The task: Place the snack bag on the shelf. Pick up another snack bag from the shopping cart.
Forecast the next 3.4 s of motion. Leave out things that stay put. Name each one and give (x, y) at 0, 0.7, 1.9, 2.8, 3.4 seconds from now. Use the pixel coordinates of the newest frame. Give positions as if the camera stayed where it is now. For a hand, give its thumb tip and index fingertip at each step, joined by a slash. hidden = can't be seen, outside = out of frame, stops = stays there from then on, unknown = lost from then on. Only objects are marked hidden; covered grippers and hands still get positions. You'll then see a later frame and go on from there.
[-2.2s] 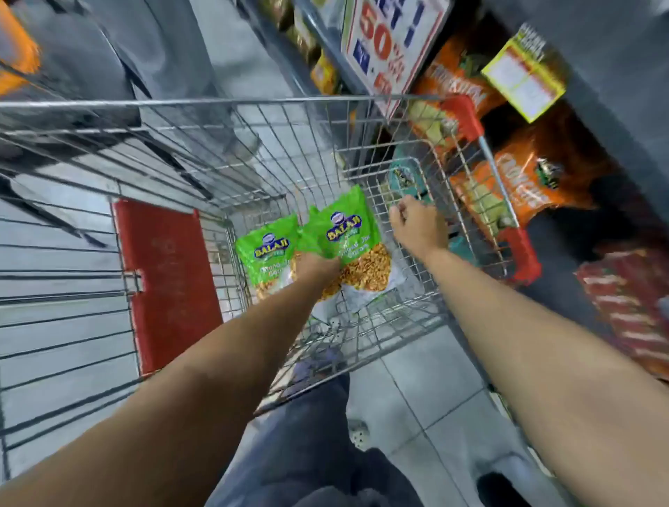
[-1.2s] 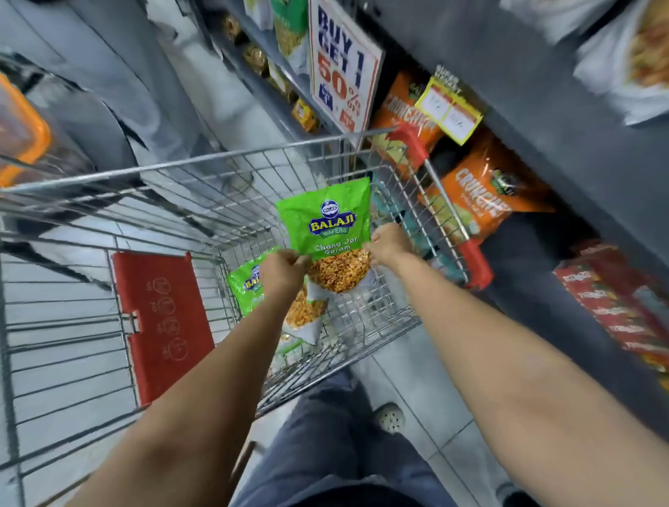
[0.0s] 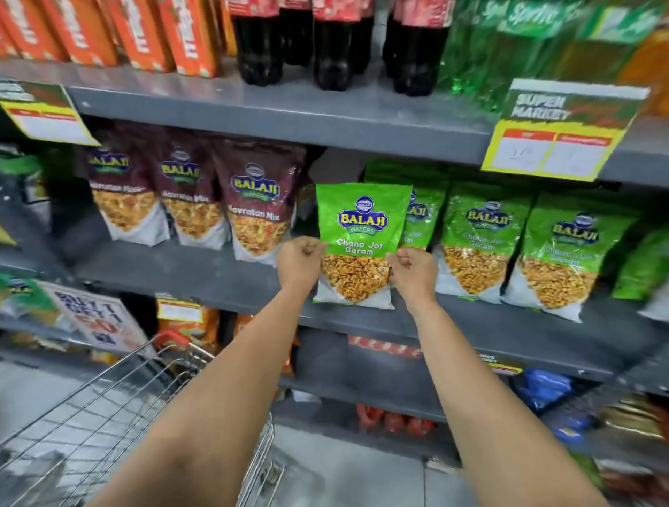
green Balaji Chana Jor Garam snack bag: (359, 246) (380, 248) stops
green Balaji Chana Jor Garam snack bag: hidden hidden outside outside (161, 347)
left hand: (325, 245)/(321, 249) (259, 274)/(241, 264) outside outside (138, 364)/(131, 370)
right hand: (388, 256)/(392, 259) (314, 259)/(324, 262) outside/(195, 502) (179, 491)/(185, 485) (208, 339)/(216, 344)

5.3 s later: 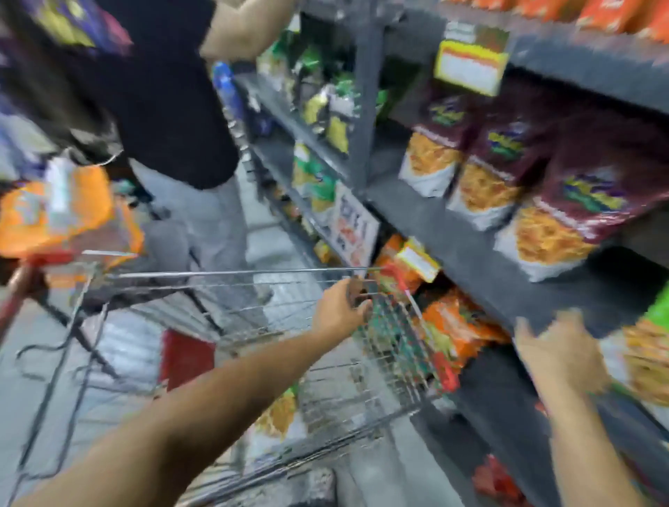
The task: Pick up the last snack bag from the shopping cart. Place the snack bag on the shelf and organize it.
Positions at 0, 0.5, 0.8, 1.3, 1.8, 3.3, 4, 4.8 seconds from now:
green Balaji Chana Jor Garam snack bag: (276, 410) (276, 410) (265, 393) (269, 397) (291, 346) outside outside outside
left hand: (370, 302)/(362, 294) (249, 365)/(237, 362) (250, 390)/(240, 390) (251, 395)/(251, 401) (268, 351)/(267, 352) outside outside outside
right hand: (522, 320)/(563, 321) (302, 346)/(313, 343) (291, 375)/(296, 379) (289, 391)/(294, 387) (311, 349)/(318, 354) outside outside unknown

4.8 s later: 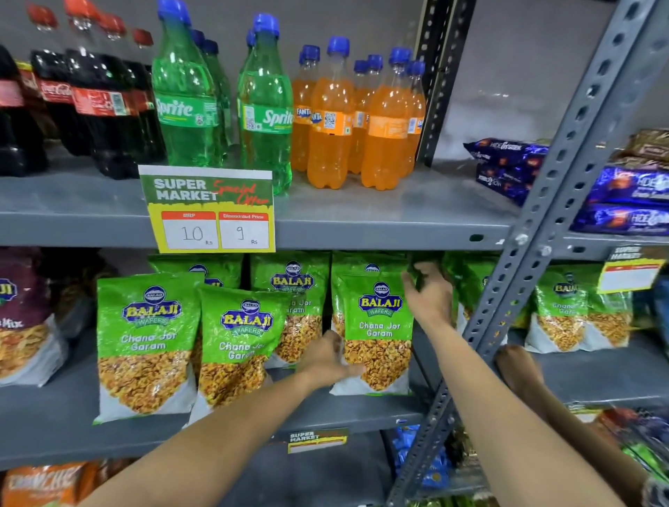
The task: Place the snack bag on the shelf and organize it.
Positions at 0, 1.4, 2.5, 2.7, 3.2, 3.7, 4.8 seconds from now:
green Balaji Chana Jor Garam snack bag: (236, 353) (236, 353) (258, 342) (282, 324) (293, 336) (294, 333) (288, 336)
left hand: (368, 367)/(339, 350) (361, 387)/(338, 364) (220, 318)/(216, 333) (249, 304)/(248, 315) (282, 393)/(264, 369) (285, 384)/(261, 364) (151, 321)/(156, 318)
right hand: (404, 271)/(415, 275) (409, 270)/(412, 263) (290, 309)/(294, 322) (317, 298)/(321, 300) (331, 270)/(333, 267) (323, 268)/(331, 268) (193, 299)/(208, 304)

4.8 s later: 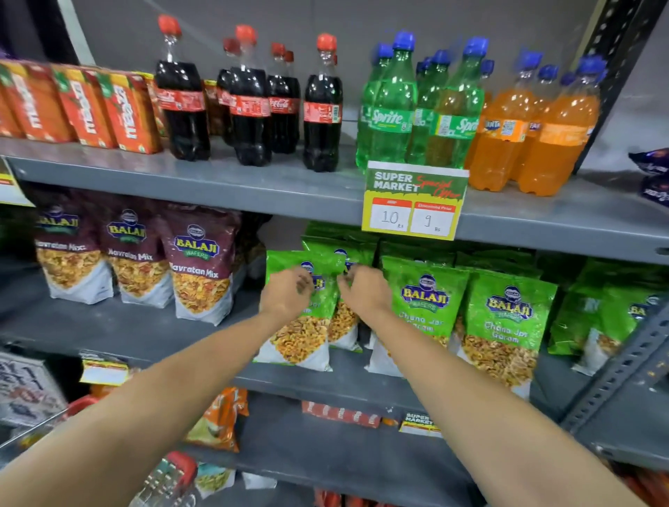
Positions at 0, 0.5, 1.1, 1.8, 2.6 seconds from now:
green Balaji Chana Jor Garam snack bag: (300, 312) (303, 311) (329, 314) (340, 313) (339, 312)
left hand: (306, 288)/(310, 287) (272, 288)/(269, 292) (315, 352)/(305, 323) (318, 361)/(309, 330) (316, 360)/(301, 328)
right hand: (341, 275)/(349, 283) (336, 300)/(334, 307) (377, 266)/(381, 270) (357, 255)/(367, 251) (349, 260)/(355, 255)

